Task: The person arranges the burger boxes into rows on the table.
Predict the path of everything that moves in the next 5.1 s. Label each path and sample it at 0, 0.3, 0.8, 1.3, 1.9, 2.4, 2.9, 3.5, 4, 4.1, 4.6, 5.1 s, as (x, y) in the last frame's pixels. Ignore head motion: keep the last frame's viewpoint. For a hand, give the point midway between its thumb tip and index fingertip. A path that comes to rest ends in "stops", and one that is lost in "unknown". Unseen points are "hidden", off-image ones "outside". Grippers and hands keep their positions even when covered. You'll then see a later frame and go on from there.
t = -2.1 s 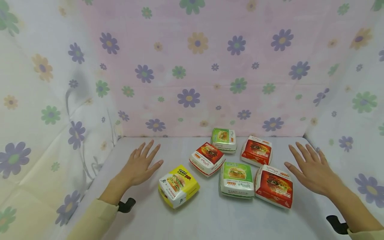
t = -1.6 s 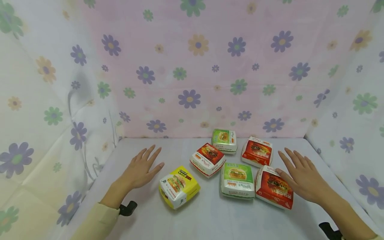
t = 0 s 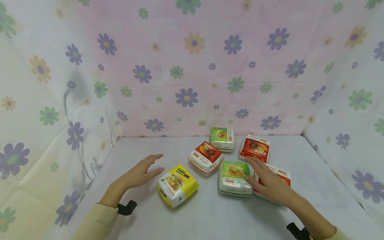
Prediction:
left hand: (160, 162) (160, 163) (162, 165) (165, 167) (168, 169) (167, 171) (167, 174) (168, 175) (167, 181) (166, 183) (164, 183) (163, 175)
right hand: (239, 168) (232, 170) (217, 172) (201, 185) (194, 187) (191, 187) (188, 188) (186, 187) (188, 180) (187, 179) (187, 177) (191, 185)

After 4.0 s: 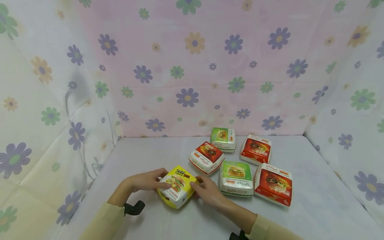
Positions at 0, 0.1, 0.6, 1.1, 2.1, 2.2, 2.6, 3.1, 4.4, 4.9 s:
yellow burger box: (177, 187) (177, 187) (177, 187) (177, 187) (177, 188) (177, 188) (178, 188) (178, 188) (185, 158) (185, 144)
left hand: (167, 182) (167, 183) (165, 183) (163, 175) (165, 180) (165, 180) (165, 185) (166, 185) (173, 153) (171, 140)
right hand: (188, 180) (187, 179) (188, 178) (191, 185) (184, 195) (184, 195) (186, 188) (186, 187) (193, 159) (191, 148)

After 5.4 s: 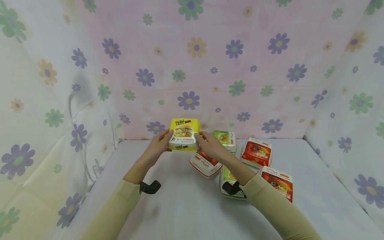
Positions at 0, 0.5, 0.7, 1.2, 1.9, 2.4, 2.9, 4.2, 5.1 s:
yellow burger box: (184, 134) (181, 132) (180, 133) (177, 135) (175, 137) (176, 141) stops
left hand: (169, 130) (166, 128) (165, 128) (163, 131) (161, 133) (163, 138) (162, 140) (158, 141) (161, 149)
right hand: (191, 134) (187, 135) (185, 135) (182, 136) (182, 137) (183, 140) (182, 142) (183, 139) (205, 144)

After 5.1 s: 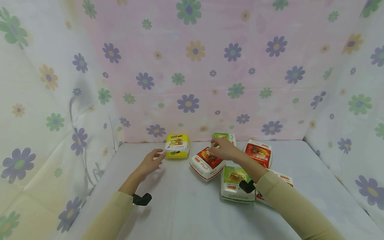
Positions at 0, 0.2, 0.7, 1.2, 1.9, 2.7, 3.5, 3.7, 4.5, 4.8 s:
left hand: (161, 152) (165, 154) (179, 157) (187, 159) (192, 159) (192, 161) (191, 160) (189, 159) (192, 162) (192, 164)
right hand: (205, 146) (212, 148) (218, 154) (218, 155) (217, 160) (216, 160) (215, 159) (217, 161) (216, 164) (213, 163)

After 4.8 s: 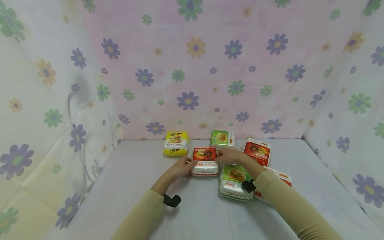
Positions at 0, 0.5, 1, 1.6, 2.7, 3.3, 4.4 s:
red and white burger box: (205, 161) (204, 161) (202, 156) (199, 150) (191, 158) (184, 166) (172, 174)
left hand: (191, 161) (191, 161) (189, 157) (185, 152) (178, 157) (170, 166) (157, 173)
right hand: (212, 161) (211, 160) (207, 155) (204, 148) (197, 156) (191, 164) (179, 175)

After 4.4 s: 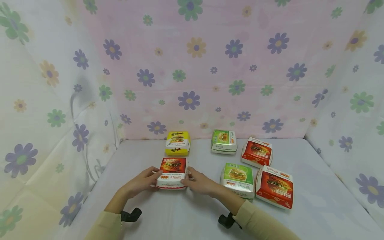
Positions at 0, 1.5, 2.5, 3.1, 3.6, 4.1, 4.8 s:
left hand: (158, 173) (153, 170) (169, 160) (194, 157) (201, 149) (206, 143) (208, 142)
right hand: (180, 174) (185, 180) (209, 171) (223, 165) (233, 150) (235, 129) (230, 129)

